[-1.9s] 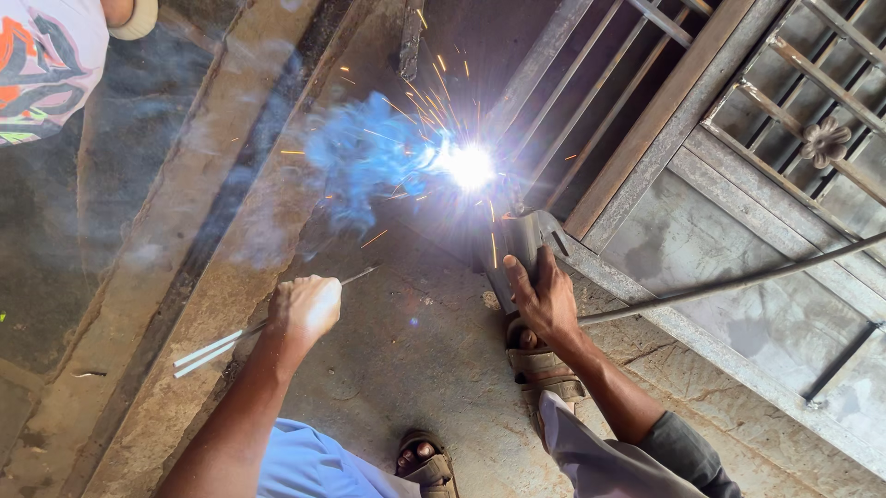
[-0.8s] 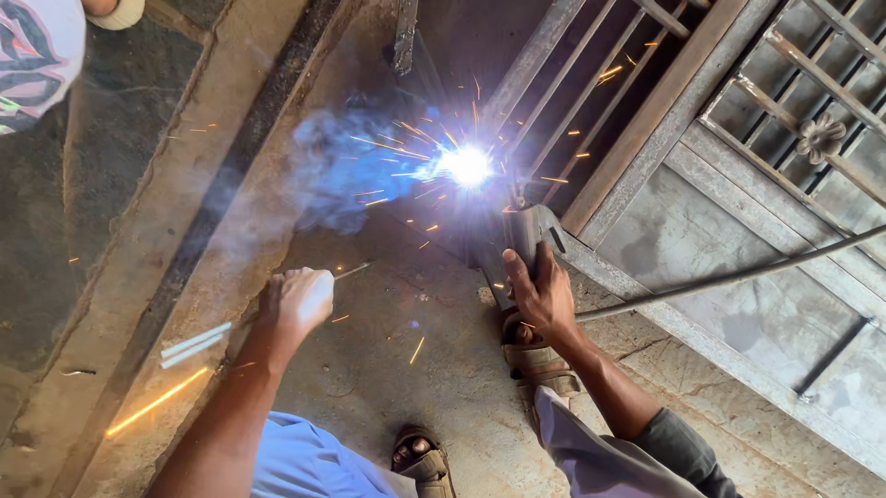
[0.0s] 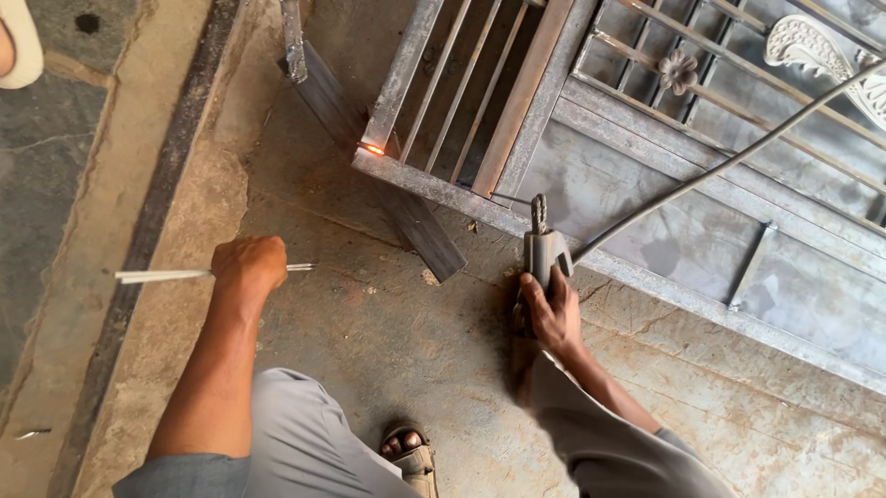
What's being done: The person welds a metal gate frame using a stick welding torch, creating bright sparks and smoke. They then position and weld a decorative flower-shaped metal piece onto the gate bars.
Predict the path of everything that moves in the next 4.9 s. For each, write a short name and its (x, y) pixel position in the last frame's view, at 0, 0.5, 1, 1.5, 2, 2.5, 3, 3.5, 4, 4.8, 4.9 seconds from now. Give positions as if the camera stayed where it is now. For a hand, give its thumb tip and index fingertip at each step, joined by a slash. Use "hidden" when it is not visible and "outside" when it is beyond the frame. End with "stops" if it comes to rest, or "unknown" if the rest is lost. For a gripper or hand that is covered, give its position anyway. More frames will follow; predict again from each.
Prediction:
welding electrode holder: (543, 257) (513, 256) stops
welding rod: (215, 273) (196, 290) (191, 282) (189, 287) stops
left hand: (273, 270)/(271, 276) (257, 284)/(251, 290) (255, 278)/(250, 279) stops
right hand: (534, 278)/(536, 280) (499, 273)/(514, 280) (494, 268)/(509, 277) (492, 264)/(513, 249) (493, 265)/(513, 275) (495, 263)/(514, 276) (492, 270)/(508, 276) (492, 263)/(510, 268) (493, 265)/(511, 275) (495, 264)/(513, 269) (493, 266)/(511, 279)

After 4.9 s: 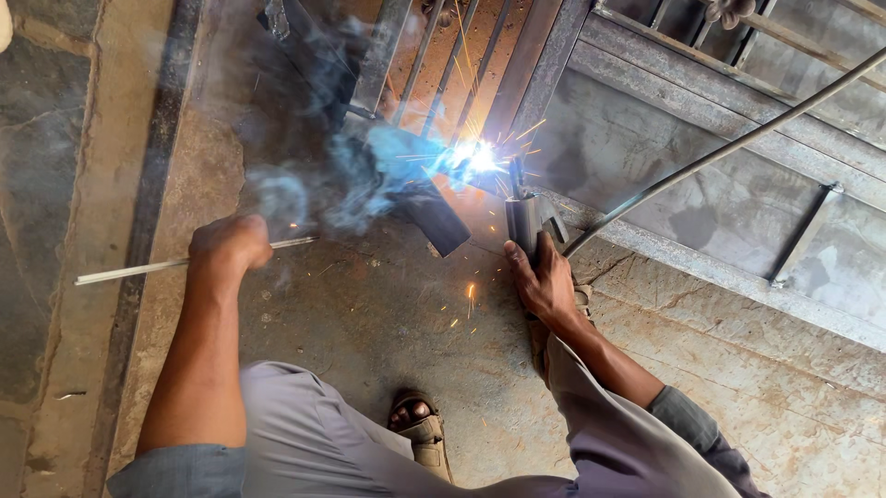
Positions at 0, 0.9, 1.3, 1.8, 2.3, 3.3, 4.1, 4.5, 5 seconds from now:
right hand: (503, 237)/(525, 249) (503, 234)/(525, 243) (506, 234)/(521, 236) (502, 233)/(523, 241) (504, 236)/(521, 242) (506, 238)/(522, 242) (506, 233)/(520, 236) (504, 234)/(523, 236) (523, 229)/(533, 228)

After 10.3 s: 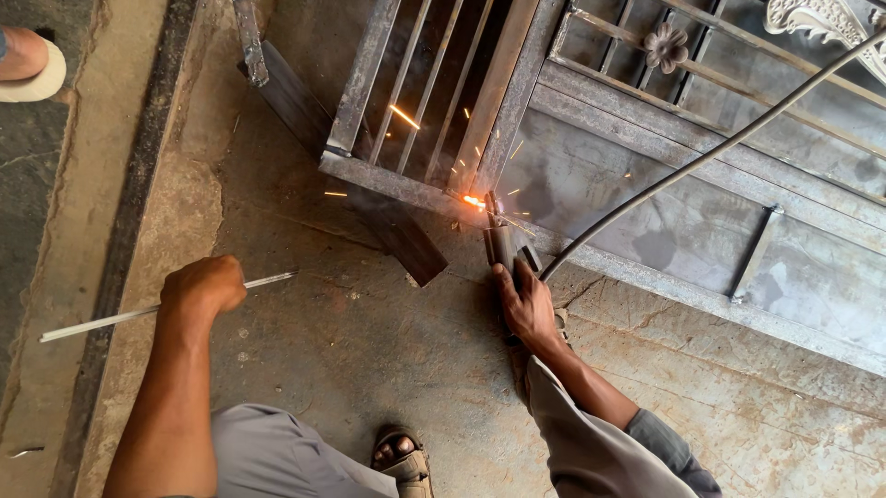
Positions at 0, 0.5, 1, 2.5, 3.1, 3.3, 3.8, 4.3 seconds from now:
welding electrode holder: (501, 250) (503, 252) (505, 255) (512, 255) (517, 255) (522, 264) (562, 239) (880, 442)
welding rod: (168, 306) (165, 308) (166, 307) (170, 308) (172, 305) (176, 306) (183, 306) (257, 247)
left hand: (224, 296)/(223, 302) (225, 291)/(230, 295) (228, 290)/(230, 295) (229, 291)/(235, 292) (236, 293)/(238, 294) (238, 291)/(240, 292) (237, 290)/(240, 290) (259, 262)/(252, 260)
right hand: (503, 271)/(518, 260) (504, 268)/(505, 267) (505, 266)/(504, 275) (506, 268)/(507, 277) (506, 259)/(522, 243) (512, 260)/(516, 270) (546, 255)/(544, 254) (819, 444)/outside

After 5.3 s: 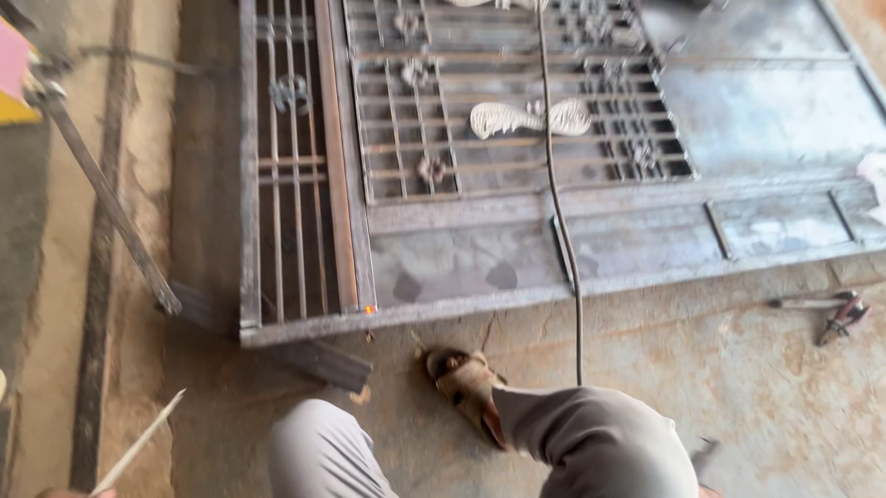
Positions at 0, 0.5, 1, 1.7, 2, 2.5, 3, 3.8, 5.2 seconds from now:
welding electrode holder: (700, 459) (753, 293) (530, 253) (528, 258) (528, 261) (564, 263) (567, 342) (540, 304) (512, 286)
welding rod: (267, 351) (291, 302) (329, 316) (341, 323) (343, 341) (296, 341) (290, 347) (217, 491) outside
welding rod: hidden hidden hidden hidden hidden (403, 269) (415, 290) (449, 238) (430, 226)
right hand: (681, 468)/(715, 451) (709, 309)/(751, 255) (525, 308)/(496, 215) (522, 309)/(498, 235) (523, 311)/(498, 237) (544, 307)/(521, 223) (550, 400)/(540, 286) (520, 312)/(540, 269) (499, 297)/(511, 240)

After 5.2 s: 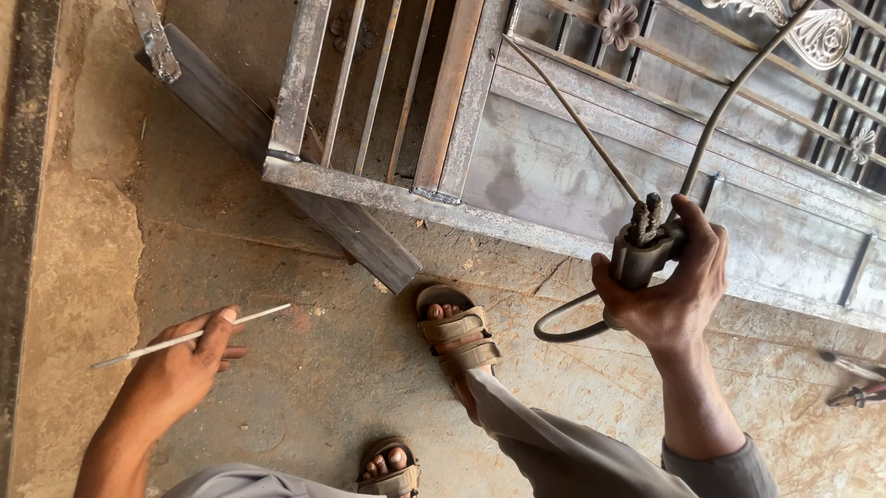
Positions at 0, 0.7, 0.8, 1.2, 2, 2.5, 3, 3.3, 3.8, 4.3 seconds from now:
welding electrode holder: (638, 256) (638, 260) (639, 260) (649, 287) (632, 273) (631, 269) (641, 281) (660, 285) (640, 267) (642, 267)
welding rod: (191, 336) (192, 334) (192, 335) (188, 333) (186, 328) (185, 328) (182, 328) (176, 332) stops
welding rod: (572, 119) (573, 122) (573, 122) (572, 127) (570, 135) (567, 134) (579, 135) (596, 130) (579, 128) (582, 133)
right hand: (605, 256)/(682, 200) (603, 261)/(680, 207) (603, 263)/(679, 211) (619, 274)/(673, 246) (599, 271)/(665, 235) (596, 268)/(663, 230) (599, 272)/(672, 236) (611, 274)/(685, 245) (602, 265)/(674, 233) (600, 268)/(673, 234)

